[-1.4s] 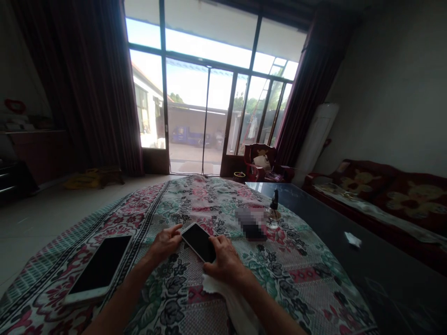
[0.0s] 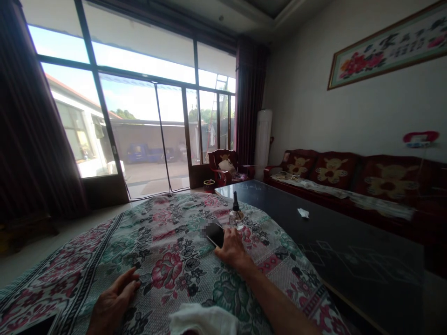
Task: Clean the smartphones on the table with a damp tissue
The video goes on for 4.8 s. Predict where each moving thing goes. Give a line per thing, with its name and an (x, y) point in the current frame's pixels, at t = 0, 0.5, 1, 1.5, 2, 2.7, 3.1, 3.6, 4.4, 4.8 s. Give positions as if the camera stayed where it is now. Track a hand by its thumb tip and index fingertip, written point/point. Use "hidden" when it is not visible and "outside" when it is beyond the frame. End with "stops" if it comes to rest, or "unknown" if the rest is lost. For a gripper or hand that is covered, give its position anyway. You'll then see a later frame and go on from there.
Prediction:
white smartphone with black screen: (35, 329) (35, 329) (35, 329) outside outside outside (132, 314) (172, 281) stops
white damp tissue: (205, 320) (205, 320) (205, 320) (205, 320) (205, 320) (205, 320) outside (182, 323) (182, 246) (181, 248)
left hand: (137, 281)/(136, 269) (137, 281)/(136, 269) (136, 277)/(140, 265) outside/(14, 321) outside outside outside/(126, 293) (173, 299)/(161, 266) (167, 316)/(161, 278) (166, 314)/(156, 284)
right hand: (220, 247)/(223, 234) (215, 246)/(222, 233) (211, 241)/(220, 227) (121, 322)/(107, 305) outside outside (175, 325)/(164, 318) (189, 333)/outside (188, 250)/(180, 247) (189, 252)/(181, 247)

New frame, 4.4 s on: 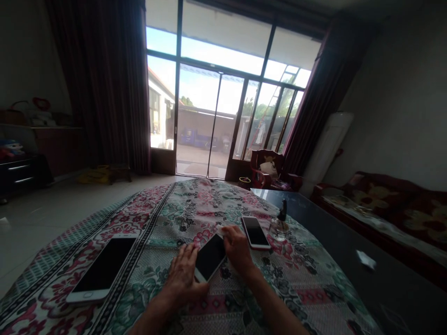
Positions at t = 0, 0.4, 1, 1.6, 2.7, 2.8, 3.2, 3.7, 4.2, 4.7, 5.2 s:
white damp tissue: (221, 231) (220, 232) (218, 233) (216, 234) (209, 238) (204, 248) (201, 232) (202, 260) (201, 231) (200, 265) (203, 227)
left hand: (201, 283)/(200, 249) (199, 280)/(195, 251) (215, 279)/(197, 259) (201, 272)/(196, 254) (199, 271)/(203, 278) (199, 271)/(202, 279) (199, 271)/(201, 280) (199, 270)/(200, 281) (199, 271)/(201, 280) (198, 271)/(198, 281) (197, 271)/(197, 281)
right hand: (227, 237)/(221, 231) (227, 239)/(221, 231) (225, 240)/(218, 232) (222, 241)/(215, 234) (214, 243)/(207, 246) (210, 252)/(204, 257) (205, 232)/(199, 237) (208, 261)/(201, 268) (205, 230)/(198, 234) (206, 268)/(200, 273) (207, 228)/(202, 232)

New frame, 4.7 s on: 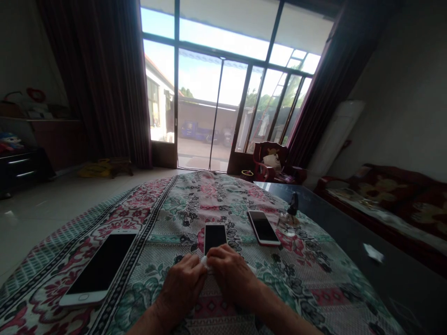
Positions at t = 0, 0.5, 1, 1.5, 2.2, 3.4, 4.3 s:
white damp tissue: (205, 262) (207, 222) (209, 256) (217, 226) (219, 233) (235, 240) (245, 238)
right hand: (212, 266)/(205, 271) (211, 222)/(206, 227) (217, 260)/(208, 263) (221, 229)/(214, 232) (225, 237)/(215, 237) (209, 240)/(203, 234) (221, 232)/(213, 231)

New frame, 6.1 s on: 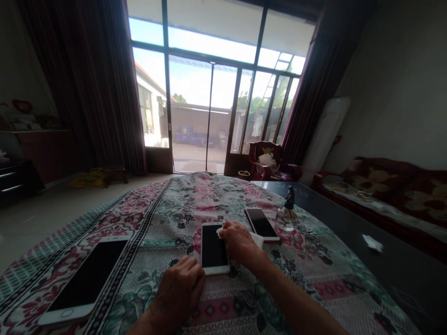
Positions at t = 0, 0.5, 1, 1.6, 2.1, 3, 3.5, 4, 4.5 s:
white damp tissue: (253, 240) (241, 243) (232, 266) (213, 263) (217, 253) (217, 259) (221, 254) (221, 278) (215, 252)
right hand: (230, 239)/(221, 242) (215, 238)/(205, 238) (221, 239)/(216, 245) (205, 238)/(201, 238) (218, 232)/(213, 231) (215, 236)/(209, 241) (222, 233)/(216, 238) (211, 254)/(203, 261) (209, 232)/(201, 238)

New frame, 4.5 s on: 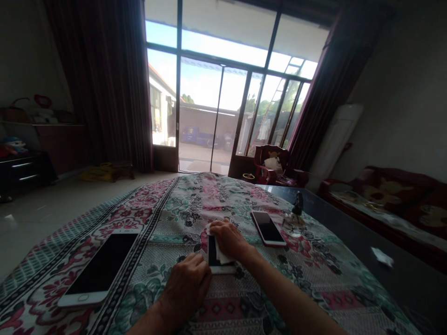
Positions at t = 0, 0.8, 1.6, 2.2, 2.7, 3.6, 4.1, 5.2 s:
white damp tissue: (221, 252) (234, 294) (241, 291) (235, 245) (246, 277) (239, 273) (239, 275) (249, 288)
right hand: (215, 232)/(208, 237) (221, 264)/(210, 274) (228, 262)/(216, 271) (228, 228)/(220, 232) (234, 252)/(223, 257) (227, 245)/(217, 249) (230, 246)/(219, 251) (234, 261)/(224, 271)

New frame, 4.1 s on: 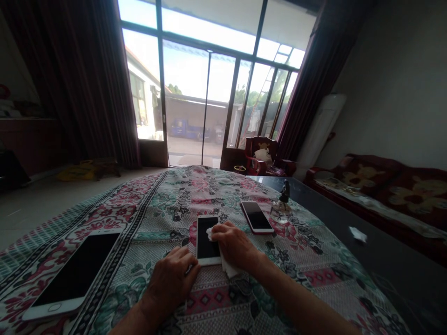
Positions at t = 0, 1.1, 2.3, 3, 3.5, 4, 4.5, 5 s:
white damp tissue: (228, 264) (237, 276) (244, 281) (238, 278) (221, 236) (211, 227) (202, 220) (209, 217)
right hand: (219, 237)/(208, 243) (223, 252)/(212, 262) (227, 257)/(217, 268) (221, 251)/(212, 262) (222, 230)/(211, 225) (216, 237)/(207, 233) (206, 234)/(195, 230) (211, 228)/(203, 224)

